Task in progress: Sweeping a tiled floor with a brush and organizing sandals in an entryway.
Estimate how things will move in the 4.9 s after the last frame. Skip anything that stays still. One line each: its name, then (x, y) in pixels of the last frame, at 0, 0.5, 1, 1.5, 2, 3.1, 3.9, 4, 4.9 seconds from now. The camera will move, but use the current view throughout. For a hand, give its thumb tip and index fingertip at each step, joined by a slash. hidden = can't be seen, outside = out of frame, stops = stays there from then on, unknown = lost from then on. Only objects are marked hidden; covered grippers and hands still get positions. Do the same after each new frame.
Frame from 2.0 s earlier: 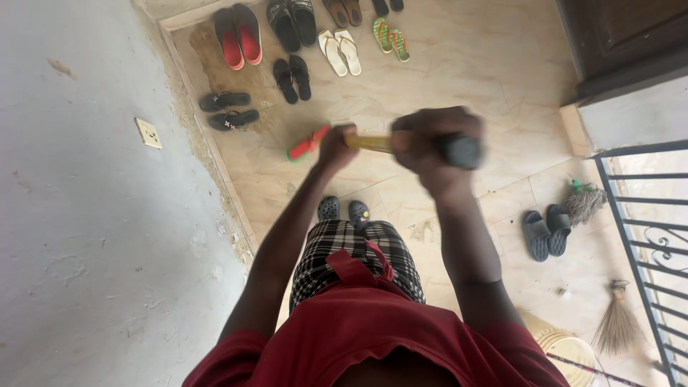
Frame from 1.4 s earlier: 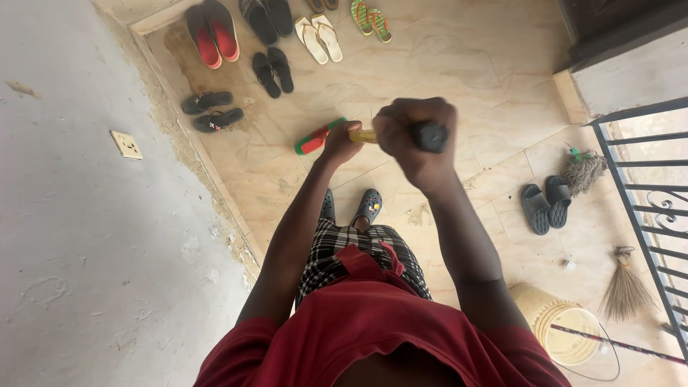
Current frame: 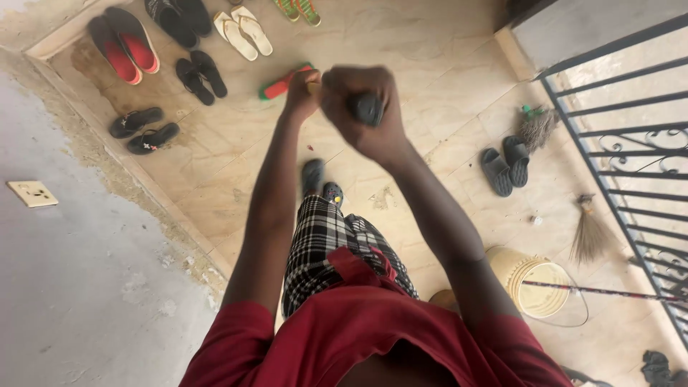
yellow-handled broom with red and green head: (313, 86) (358, 53) (363, 25) outside (445, 22) outside outside outside outside
left hand: (324, 89)/(313, 90) (356, 75)/(344, 78) (367, 57)/(358, 58) (376, 27)/(367, 28) (416, 53)/(408, 55) (481, 25)/(473, 25) outside outside outside
right hand: (322, 102)/(347, 114) outside/(432, 7) outside outside outside outside outside outside outside

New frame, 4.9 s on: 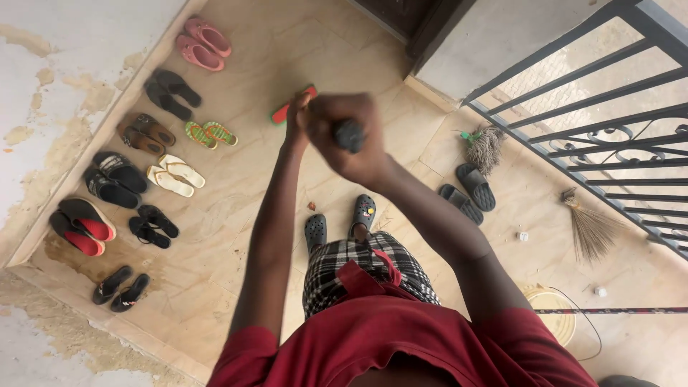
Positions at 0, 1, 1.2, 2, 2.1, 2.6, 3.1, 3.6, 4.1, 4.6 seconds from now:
yellow-handled broom with red and green head: (304, 103) (364, 83) (377, 79) outside (324, 3) outside outside outside outside outside
left hand: (315, 100)/(308, 111) (355, 85)/(347, 90) (374, 89)/(370, 95) (324, 24)/(313, 30) (332, 40)/(325, 44) outside/(292, 0) outside outside outside outside
right hand: (310, 119)/(328, 133) (404, 101)/(426, 108) (424, 58)/(434, 68) outside outside outside outside outside outside outside

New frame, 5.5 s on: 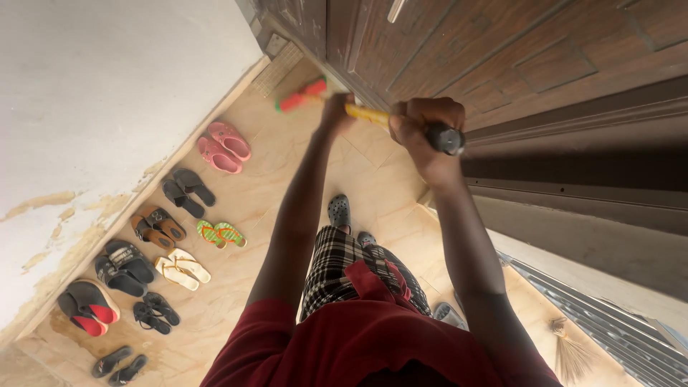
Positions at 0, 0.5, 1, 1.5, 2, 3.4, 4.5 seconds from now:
yellow-handled broom with red and green head: (355, 111) (367, 119) (401, 126) (397, 126) (460, 157) (442, 188) (432, 227)
left hand: (365, 108)/(350, 111) (375, 120)/(357, 124) (392, 127)/(387, 128) (388, 111)/(378, 119) (445, 155)/(440, 154) (422, 177)/(414, 180) (410, 194)/(401, 197)
right hand: (397, 123)/(423, 138) (395, 146)/(438, 159) (459, 111)/(495, 131) (452, 158)/(483, 165) (565, 144)/(584, 174) (535, 207)/(549, 225) (525, 312)/(552, 322)

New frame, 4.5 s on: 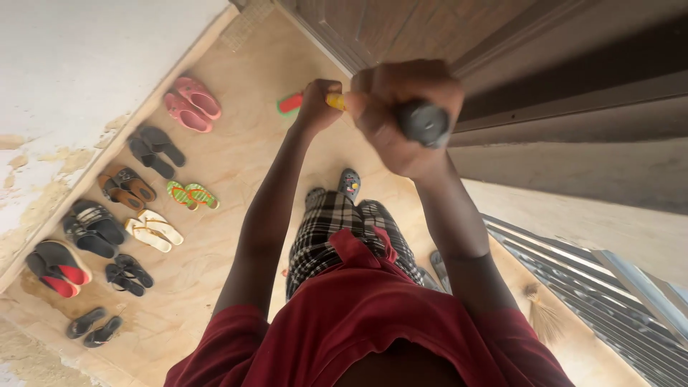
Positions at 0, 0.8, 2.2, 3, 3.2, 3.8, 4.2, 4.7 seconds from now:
yellow-handled broom with red and green head: (334, 101) (315, 114) (335, 175) (361, 189) (383, 193) (424, 221) (443, 215) (466, 246)
left hand: (342, 103)/(332, 105) (338, 106)/(333, 107) (351, 164)/(343, 163) (377, 171)/(370, 169) (382, 170)/(375, 167) (419, 196)/(416, 192) (444, 183)/(442, 183) (453, 214)/(439, 210)
right hand: (351, 93)/(394, 120) (325, 104)/(340, 125) (330, 217)/(357, 239) (383, 236)/(412, 256) (436, 259)/(454, 282) (487, 286)/(497, 305) (494, 283)/(491, 292) (574, 332)/(555, 335)

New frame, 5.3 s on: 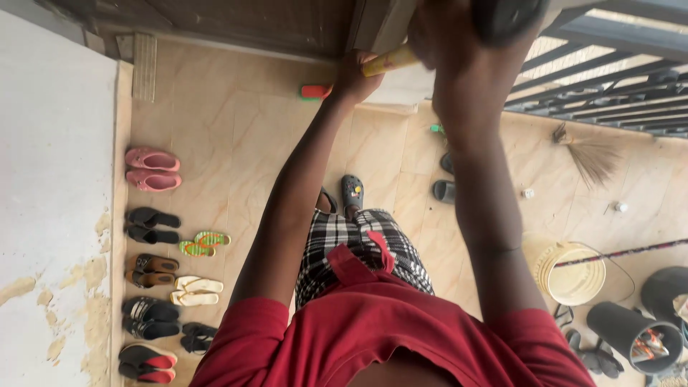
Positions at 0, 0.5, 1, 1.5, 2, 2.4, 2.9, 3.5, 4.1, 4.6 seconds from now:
yellow-handled broom with red and green head: (372, 68) (367, 81) (360, 99) (307, 79) (340, 115) (349, 94) (346, 128) (297, 137) (275, 165) (270, 225)
left hand: (387, 66)/(372, 75) (372, 95)/(365, 94) (368, 106)/(363, 94) (317, 68)/(309, 77) (357, 115)/(353, 114) (365, 90)/(350, 92) (359, 127)/(352, 126) (315, 122)/(308, 122) (287, 133)/(276, 143) (292, 185)/(283, 195)
right hand: outside/(448, 34) (433, 6)/(429, 29) (405, 48)/(422, 77) (313, 100)/(323, 106) (336, 67)/(357, 77) (370, 96)/(379, 104) (375, 94)/(375, 100) (303, 140)/(330, 149) (291, 236)/(321, 232) (268, 309)/(293, 300)

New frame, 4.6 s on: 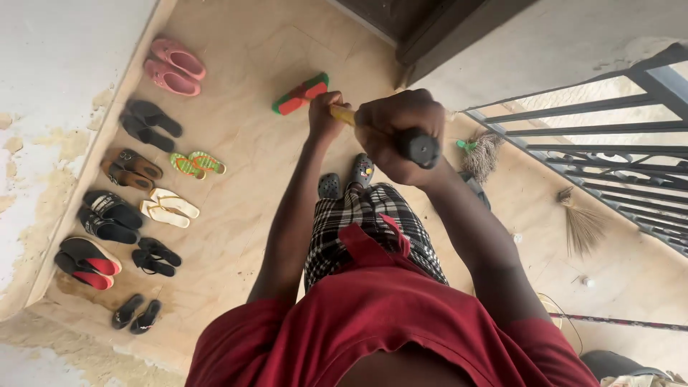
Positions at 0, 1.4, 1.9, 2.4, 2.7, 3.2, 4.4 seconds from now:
yellow-handled broom with red and green head: (339, 112) (248, 151) (285, 179) (259, 173) (291, 210) (266, 215) (306, 294)
left hand: (348, 105)/(336, 111) (274, 119)/(256, 130) (306, 153)/(299, 157) (277, 145)/(264, 152) (308, 184)/(296, 190) (277, 174)/(270, 181) (319, 240)/(311, 244)
right hand: (369, 141)/(395, 145) (244, 226)/(277, 223) (283, 208)/(319, 221) (260, 242)/(295, 242) (296, 275)/(319, 275) (280, 297)/(309, 290) outside

